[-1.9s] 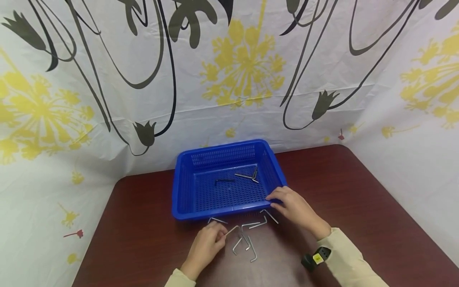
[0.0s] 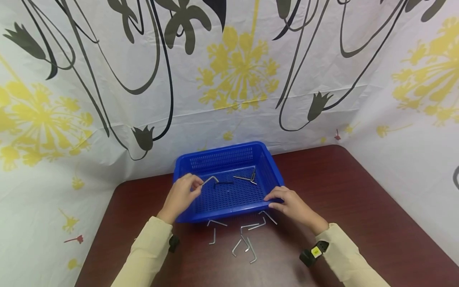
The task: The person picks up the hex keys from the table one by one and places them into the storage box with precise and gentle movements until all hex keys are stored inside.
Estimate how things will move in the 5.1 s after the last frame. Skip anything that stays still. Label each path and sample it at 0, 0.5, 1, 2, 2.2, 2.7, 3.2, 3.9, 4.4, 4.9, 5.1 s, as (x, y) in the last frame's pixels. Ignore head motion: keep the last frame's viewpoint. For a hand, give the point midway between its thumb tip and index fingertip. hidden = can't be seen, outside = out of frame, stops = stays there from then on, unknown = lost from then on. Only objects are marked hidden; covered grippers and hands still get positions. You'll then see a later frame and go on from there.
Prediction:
silver hex key: (210, 179) (212, 170) (217, 166) (219, 172) (222, 174) (222, 180) (222, 180) (219, 182) stops
left hand: (205, 187) (208, 177) (213, 171) (216, 176) (218, 178) (220, 183) (220, 184) (220, 174) (215, 170) (216, 176) (220, 183)

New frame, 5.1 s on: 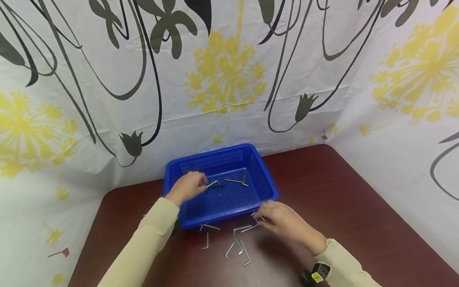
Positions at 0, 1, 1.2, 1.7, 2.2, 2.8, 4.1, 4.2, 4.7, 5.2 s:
silver hex key: (259, 216) (259, 216) (259, 216) (259, 218) (260, 219) (257, 219) (250, 188) (249, 187) (244, 180) (238, 173)
left hand: (211, 186) (213, 215) stops
right hand: (261, 220) (268, 222) (267, 222) (270, 221) (272, 221) (269, 219) (262, 189) (261, 187) (255, 180) (249, 172)

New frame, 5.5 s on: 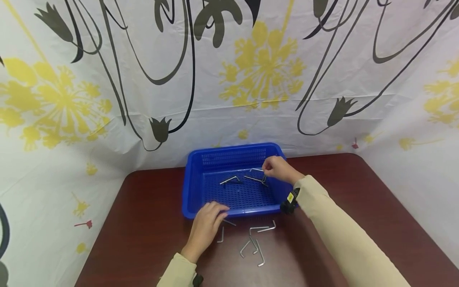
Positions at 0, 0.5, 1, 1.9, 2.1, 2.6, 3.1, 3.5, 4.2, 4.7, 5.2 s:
left hand: (233, 211) (232, 211) (232, 211) (231, 211) (231, 210) (231, 210) (232, 211) (232, 211) (224, 223) (225, 237) (225, 239)
right hand: (269, 171) (268, 171) (265, 175) (264, 178) (263, 177) (263, 178) (263, 170) (269, 167) (271, 180) (273, 193) (276, 202)

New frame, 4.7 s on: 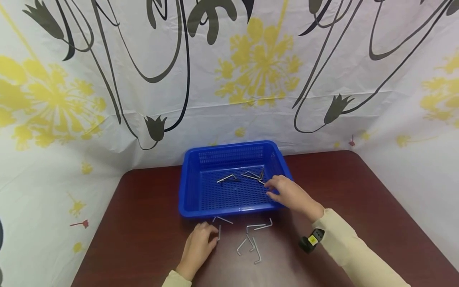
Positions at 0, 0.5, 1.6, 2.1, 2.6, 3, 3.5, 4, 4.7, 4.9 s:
silver hex key: (219, 233) (219, 233) (225, 234) (227, 226) (223, 210) (222, 200) (220, 185) (221, 175) (226, 164) (232, 163)
left hand: (221, 236) (222, 238) (226, 241) (227, 234) (224, 217) (222, 206) (221, 191) (222, 180) (227, 168) (232, 167)
right hand: (270, 191) (273, 201) (277, 205) stops

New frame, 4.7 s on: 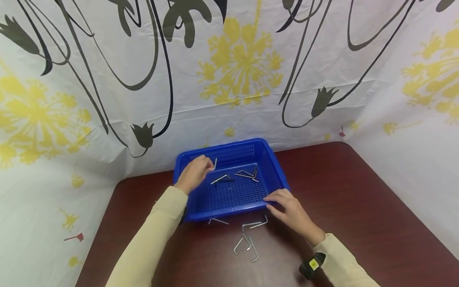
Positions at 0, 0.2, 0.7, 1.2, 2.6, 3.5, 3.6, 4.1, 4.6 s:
silver hex key: (215, 165) (222, 164) (225, 166) (229, 174) (229, 183) stops
left hand: (217, 169) (222, 167) (225, 170) (231, 176) (228, 181) (222, 175) (219, 178) (218, 192) (219, 208)
right hand: (270, 203) (271, 203) (271, 204) (271, 204) (271, 205) (268, 205) (267, 208) (263, 218) (265, 226)

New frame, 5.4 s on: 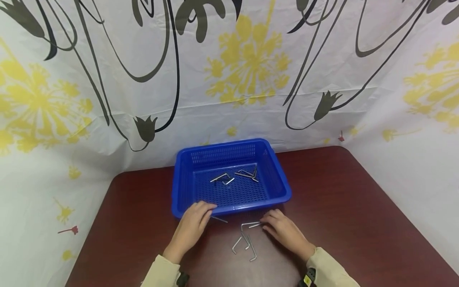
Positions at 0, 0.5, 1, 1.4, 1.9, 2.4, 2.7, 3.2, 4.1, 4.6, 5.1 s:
silver hex key: (257, 226) (258, 224) (258, 223) (259, 225) (260, 225) (258, 220) (258, 209) (255, 194) (252, 175) (247, 168) (245, 165)
right hand: (266, 224) (267, 223) (268, 220) (268, 223) (269, 223) (268, 217) (267, 206) (264, 192) (261, 174) (256, 168) (254, 165)

